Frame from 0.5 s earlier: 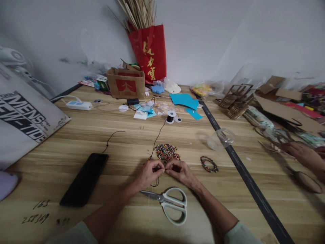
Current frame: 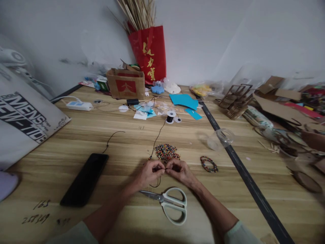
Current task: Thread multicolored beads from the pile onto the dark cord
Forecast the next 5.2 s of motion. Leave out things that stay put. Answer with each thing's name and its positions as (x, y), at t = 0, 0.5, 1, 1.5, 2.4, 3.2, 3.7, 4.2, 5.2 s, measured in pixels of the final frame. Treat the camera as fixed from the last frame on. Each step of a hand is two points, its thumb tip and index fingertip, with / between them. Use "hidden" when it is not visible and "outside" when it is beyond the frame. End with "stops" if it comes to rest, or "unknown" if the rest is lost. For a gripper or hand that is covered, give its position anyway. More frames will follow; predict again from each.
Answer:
dark beading cord: (159, 182) (160, 181) (159, 181) (161, 180) (161, 181) (158, 180) (158, 180) (151, 173) (142, 158)
left hand: (164, 172)/(165, 172) (164, 172)/(164, 172) (165, 171)/(164, 172) (166, 169)/(165, 169) (167, 175)/(164, 170) (164, 170)/(162, 171) (163, 171)/(160, 172) (157, 163)/(154, 165) (160, 160)/(161, 162)
right hand: (165, 171)/(167, 171) (165, 172)/(167, 171) (166, 171)/(168, 171) (166, 169)/(166, 172) (166, 170)/(167, 172) (182, 154)/(180, 157) (174, 159)/(170, 158) (172, 159)/(167, 154) (175, 156)/(173, 148)

